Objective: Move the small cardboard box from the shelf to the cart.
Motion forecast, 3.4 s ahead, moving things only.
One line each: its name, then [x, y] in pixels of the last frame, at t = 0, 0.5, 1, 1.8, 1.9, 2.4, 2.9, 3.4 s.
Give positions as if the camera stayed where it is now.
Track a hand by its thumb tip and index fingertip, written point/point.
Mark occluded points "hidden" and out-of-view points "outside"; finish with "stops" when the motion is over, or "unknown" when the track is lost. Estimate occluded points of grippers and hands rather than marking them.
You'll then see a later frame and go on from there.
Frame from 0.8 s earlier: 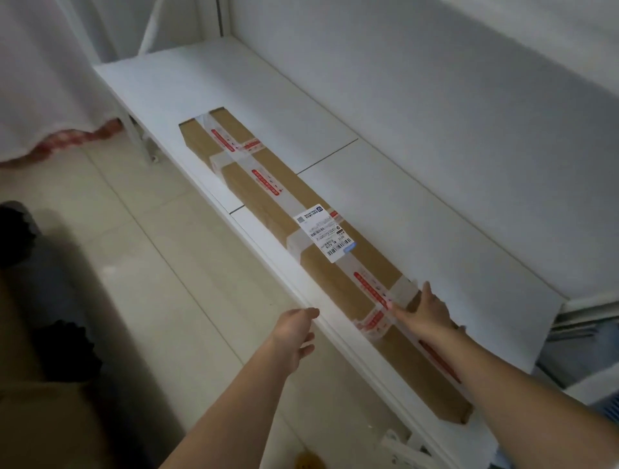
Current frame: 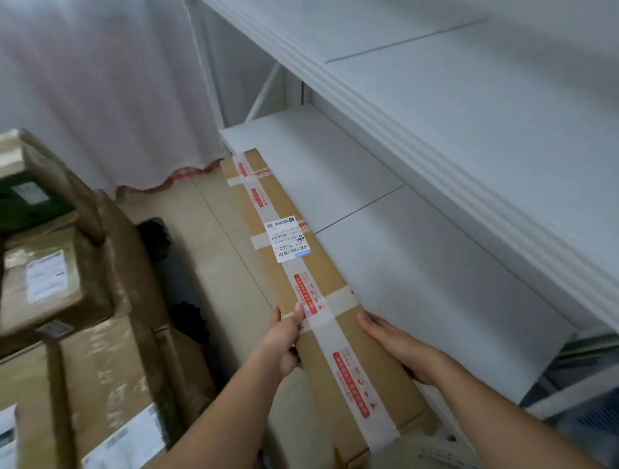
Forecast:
long cardboard box with red-printed white tape: [293, 253] [64, 298] hidden outside outside outside outside outside
left hand: [304, 305]/[284, 308] [135, 377]/[132, 366] unknown
right hand: [357, 310]/[355, 310] [267, 428]/[275, 386] unknown

